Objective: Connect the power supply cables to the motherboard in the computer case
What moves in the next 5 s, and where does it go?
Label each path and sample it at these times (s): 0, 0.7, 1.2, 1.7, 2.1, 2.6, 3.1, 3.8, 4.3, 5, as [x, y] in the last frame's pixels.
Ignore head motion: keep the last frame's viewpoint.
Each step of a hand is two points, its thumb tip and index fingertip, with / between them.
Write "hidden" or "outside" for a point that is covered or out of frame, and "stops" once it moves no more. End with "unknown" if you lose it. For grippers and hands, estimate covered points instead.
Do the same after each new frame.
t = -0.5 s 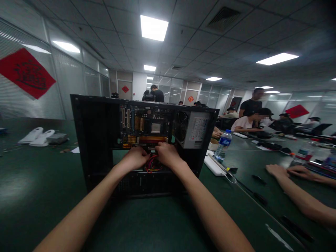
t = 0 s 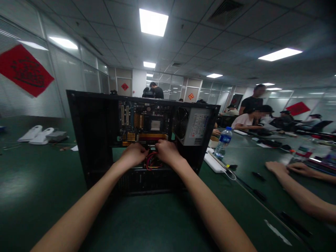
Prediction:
left hand: [153, 152]/[149, 160] [154, 151]/[150, 157] [153, 151]/[150, 157] [153, 150]/[150, 155] [153, 150]/[150, 154] [153, 150]/[151, 155] [153, 150]/[150, 156] [153, 150]/[150, 155] [152, 150]/[150, 154] [151, 148]/[152, 149]

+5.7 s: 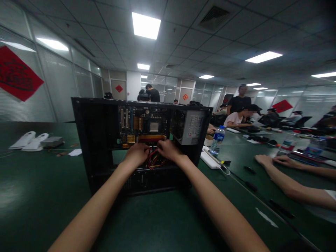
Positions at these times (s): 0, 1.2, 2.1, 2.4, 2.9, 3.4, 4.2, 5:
multicolored power cable bundle with connector: [153, 157] [153, 155] [153, 156] [151, 154] hidden hidden hidden [145, 154]
left hand: [152, 150]/[154, 151] [151, 149]/[151, 152] [152, 149]/[153, 151] [153, 152]/[153, 149] [151, 156]/[155, 150] [151, 156]/[156, 150] [153, 156]/[157, 150] [147, 142]/[146, 148]

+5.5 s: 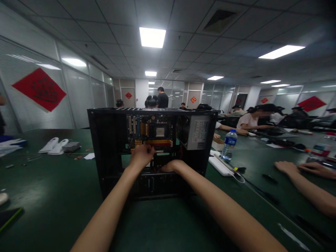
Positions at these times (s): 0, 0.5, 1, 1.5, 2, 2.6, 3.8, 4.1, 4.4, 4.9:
multicolored power cable bundle with connector: [156, 163] [155, 161] [153, 159] [160, 154] [174, 154] [172, 155] [170, 157] [168, 160] stops
left hand: [157, 149]/[155, 155] [158, 148]/[156, 154] [156, 146]/[156, 152] [158, 144]/[161, 141] [168, 151]/[174, 143] [170, 150]/[169, 144] [163, 158]/[168, 140] [161, 157]/[167, 136] [162, 157]/[167, 138] [162, 159]/[168, 141]
right hand: [164, 175]/[164, 176] [161, 180]/[159, 177] [159, 166]/[157, 164] [166, 135]/[166, 129] [178, 119]/[174, 127] [171, 122]/[165, 136] [166, 151]/[159, 137] [163, 157]/[155, 136] [164, 157]/[154, 135] [163, 158]/[152, 136]

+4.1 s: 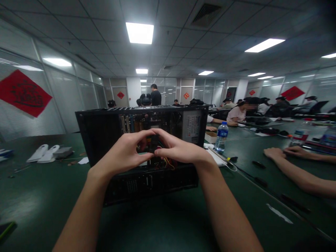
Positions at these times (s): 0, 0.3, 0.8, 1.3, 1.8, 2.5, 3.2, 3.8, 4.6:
multicolored power cable bundle with connector: [164, 157] [164, 158] [163, 159] [163, 159] [164, 159] [160, 151] [162, 160] [160, 156] [158, 157]
left hand: [157, 155]/[161, 134] [157, 155]/[161, 135] [158, 157]/[162, 139] [158, 157]/[162, 139] [158, 157]/[162, 139] [158, 156]/[159, 138] [158, 152]/[160, 140] [155, 145]/[159, 142] unknown
right hand: [158, 155]/[148, 134] [159, 155]/[147, 134] [159, 156]/[145, 134] [159, 154]/[146, 135] [159, 155]/[145, 137] [162, 140]/[155, 127] [160, 150]/[155, 147] [163, 144]/[161, 143] [164, 146]/[161, 146]

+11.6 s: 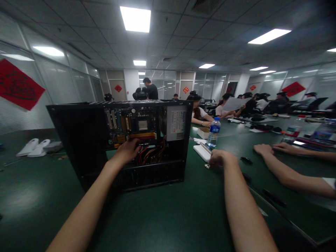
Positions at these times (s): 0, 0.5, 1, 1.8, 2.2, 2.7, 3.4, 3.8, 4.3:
multicolored power cable bundle with connector: [146, 153] [150, 155] hidden hidden hidden hidden [140, 151] [143, 147] [145, 148]
left hand: [144, 147]/[144, 144] [149, 150]/[144, 147] [144, 155]/[148, 149] [145, 151]/[146, 150] [142, 149]/[142, 151] [144, 148]/[144, 151] [142, 145]/[148, 139] [141, 140]/[146, 133] [143, 140]/[148, 134]
right hand: [213, 164]/[215, 164] [152, 132]/[155, 139] [132, 148]/[136, 150] [138, 142]/[140, 151] [147, 168]/[149, 169] [146, 167]/[144, 166] [142, 139]/[143, 134] [147, 124]/[140, 129] [153, 118]/[142, 128]

